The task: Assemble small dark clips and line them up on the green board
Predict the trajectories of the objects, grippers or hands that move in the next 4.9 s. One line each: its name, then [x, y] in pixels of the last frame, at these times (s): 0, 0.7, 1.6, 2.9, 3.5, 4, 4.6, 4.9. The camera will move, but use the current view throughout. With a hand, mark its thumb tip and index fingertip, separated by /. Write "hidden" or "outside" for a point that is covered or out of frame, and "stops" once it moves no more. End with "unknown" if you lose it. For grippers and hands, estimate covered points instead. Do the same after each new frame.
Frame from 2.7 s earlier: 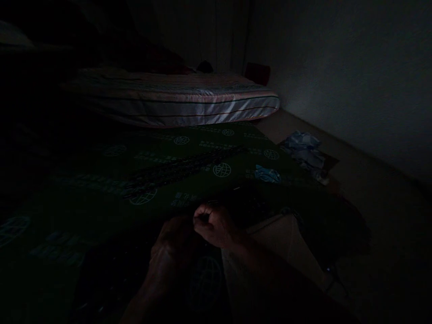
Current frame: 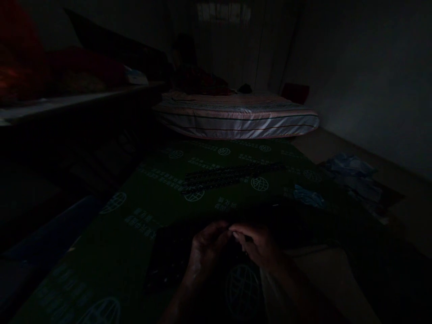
wire keycap puller: [247, 238] [244, 237] [250, 183] hidden hidden [286, 190] [290, 218] [281, 222]
small black keycap: [229, 229] [227, 230] [242, 184] [240, 181] [242, 180] hidden hidden hidden
right hand: [236, 235]/[227, 234] [230, 237]/[222, 230] [244, 188]/[241, 183] [242, 185]/[239, 180] [243, 179]/[242, 175] [272, 179]/[264, 179] [274, 216]/[277, 220] [260, 224]/[266, 232]

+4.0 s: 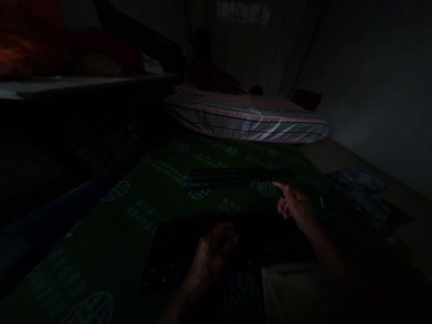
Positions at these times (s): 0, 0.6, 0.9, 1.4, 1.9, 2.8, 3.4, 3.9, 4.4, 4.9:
wire keycap puller: [297, 198] [301, 229] [292, 232] [262, 232] [258, 234] [262, 234] [274, 233] [278, 233] [262, 240] [255, 240]
left hand: [235, 239]/[235, 230] [237, 236]/[234, 227] [236, 235]/[234, 226] [236, 236]/[235, 226] [237, 241]/[242, 235] [245, 243]/[248, 243] [246, 240]/[252, 241] [244, 237]/[247, 228] [245, 234]/[244, 228] [241, 232]/[242, 228]
right hand: [283, 185]/[273, 184] [284, 225]/[286, 229] [269, 232]/[274, 241] [247, 234]/[251, 240] [247, 234]/[249, 241] [254, 233]/[249, 232] [254, 230]/[253, 238] [263, 225]/[254, 220] [252, 238]/[242, 231] [243, 237]/[234, 229]

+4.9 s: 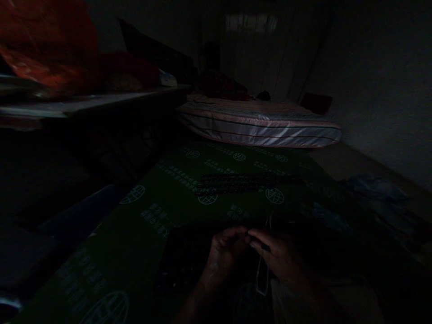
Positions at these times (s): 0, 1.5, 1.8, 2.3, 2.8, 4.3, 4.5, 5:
wire keycap puller: [265, 248] [268, 188] [268, 188] [268, 188] [268, 187] [302, 236] [294, 241] [276, 239]
small black keycap: [248, 236] [260, 189] [259, 189] [259, 189] [259, 189] hidden hidden hidden
right hand: [252, 244]/[243, 235] [261, 192]/[259, 188] [261, 192]/[258, 187] [262, 191]/[258, 187] [261, 192]/[258, 186] [284, 236]/[288, 236] [276, 238]/[281, 245] [263, 241]/[266, 247]

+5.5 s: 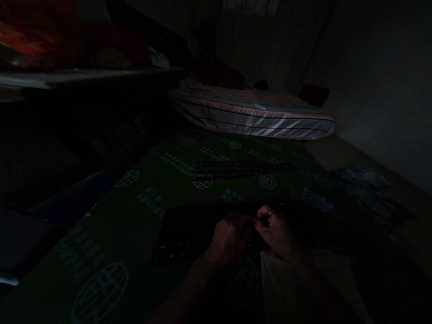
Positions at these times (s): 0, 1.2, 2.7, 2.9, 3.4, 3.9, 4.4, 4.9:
wire keycap puller: [265, 220] [273, 221] [260, 222] [260, 220] [268, 177] [266, 174] stops
small black keycap: hidden hidden [246, 212] [245, 210] [260, 179] [257, 176] stops
left hand: [248, 228]/[253, 227] [250, 225]/[258, 226] [246, 216]/[246, 216] [245, 214]/[244, 212] [245, 217]/[247, 215] [246, 219]/[249, 216] stops
right hand: [255, 218]/[256, 220] [259, 218]/[256, 224] [249, 222]/[241, 218] [250, 218]/[241, 214] [262, 182]/[260, 180] [260, 179]/[257, 175] stops

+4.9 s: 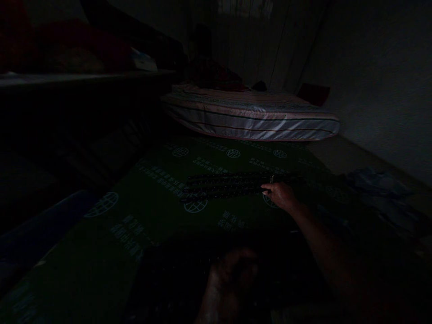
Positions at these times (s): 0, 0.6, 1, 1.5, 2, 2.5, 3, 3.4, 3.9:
wire keycap puller: [271, 186] [272, 187] [271, 187] [272, 187] [271, 186] [284, 190] [324, 262] [345, 280] hidden
left hand: [254, 266]/[257, 260] [254, 265]/[257, 260] [256, 266]/[258, 261] [255, 267]/[257, 260] [255, 267]/[258, 261] [255, 266]/[257, 261] [253, 263]/[255, 262] [208, 261]/[209, 250] [149, 300]/[151, 275]
right hand: [264, 193]/[260, 188] [264, 193]/[261, 187] [265, 193]/[261, 188] [265, 193]/[261, 187] [265, 192]/[261, 187] [276, 193]/[273, 187] [312, 250]/[303, 241] [335, 271]/[325, 254] [330, 268]/[320, 250]

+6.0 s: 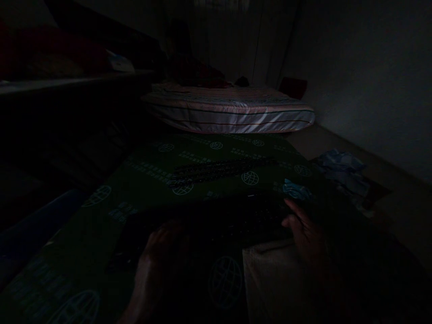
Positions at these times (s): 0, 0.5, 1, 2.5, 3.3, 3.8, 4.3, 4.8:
wire keycap puller: hidden [285, 209] [295, 194] [269, 205] [267, 208] [268, 208] [271, 208] [279, 205]
left hand: [189, 238]/[192, 231] [242, 230]/[246, 225] [242, 230]/[246, 226] [242, 231]/[247, 228] [249, 217]/[252, 216] [250, 216]/[253, 216] stops
right hand: [290, 216]/[284, 204] [272, 207]/[274, 207] [283, 190]/[287, 193] [260, 206]/[260, 206] [260, 209]/[260, 209] [261, 210]/[263, 211] [263, 208]/[266, 211] [265, 202]/[269, 206]

